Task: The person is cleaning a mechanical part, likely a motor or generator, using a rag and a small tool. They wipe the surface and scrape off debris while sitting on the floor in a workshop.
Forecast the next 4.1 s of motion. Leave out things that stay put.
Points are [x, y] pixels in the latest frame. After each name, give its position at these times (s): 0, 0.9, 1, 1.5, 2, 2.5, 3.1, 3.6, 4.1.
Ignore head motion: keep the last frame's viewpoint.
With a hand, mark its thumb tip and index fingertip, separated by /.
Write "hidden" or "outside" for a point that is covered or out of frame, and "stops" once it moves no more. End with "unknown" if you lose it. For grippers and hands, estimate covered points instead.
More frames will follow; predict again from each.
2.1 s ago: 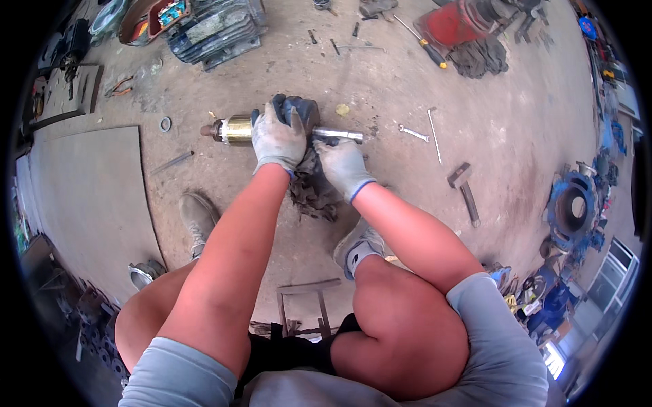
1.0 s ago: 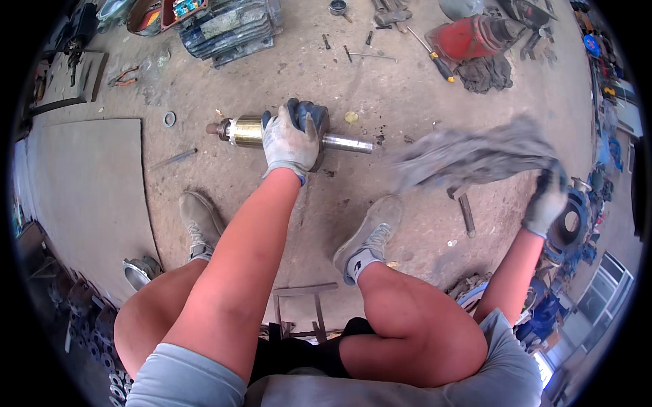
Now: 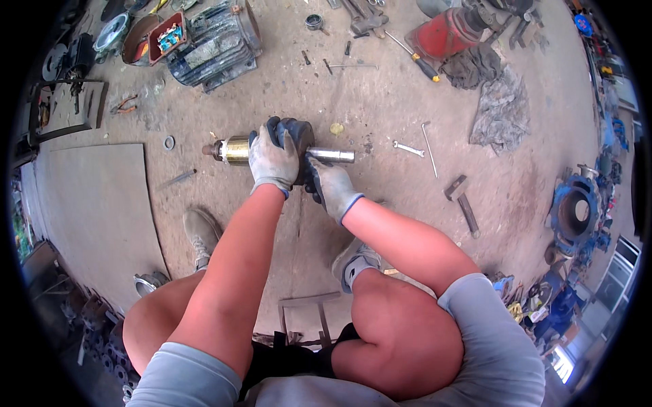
left hand: [286, 131]/[275, 120] [290, 132]/[278, 121] [290, 134]/[277, 121] [290, 133]/[276, 121] [293, 136]/[275, 125] [298, 134]/[282, 123] [301, 132]/[283, 120] [296, 133]/[277, 121] [293, 134]/[276, 121]
right hand: [308, 156]/[306, 168] [310, 160]/[306, 162] [309, 161]/[306, 161] [310, 167]/[306, 169] [312, 171]/[311, 158] [315, 169]/[313, 157] [320, 160]/[312, 154] [317, 161]/[305, 183] [323, 159]/[319, 175]

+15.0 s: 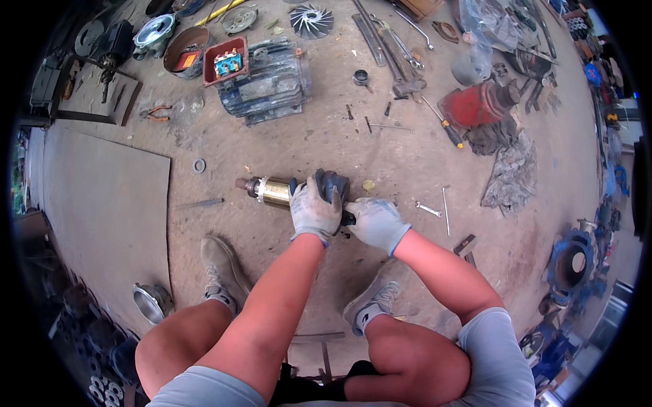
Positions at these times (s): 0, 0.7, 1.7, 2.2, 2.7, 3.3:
hammer: [468, 251] hidden [440, 253] [422, 188] [416, 125] [416, 125]
long thin L-shaped hex key: [446, 211] [446, 211] [446, 211] [444, 161] [383, 118] [383, 118]
left hand: [335, 189]/[318, 173] [324, 183]/[311, 170] [230, 216]/[224, 169] [239, 206]/[241, 176] [242, 196]/[244, 173] [242, 192]/[243, 176]
right hand: [351, 223]/[351, 214] [417, 189]/[445, 161] [448, 234]/[459, 234] [427, 196]/[433, 191] [387, 184]/[382, 180] [370, 208]/[374, 208]

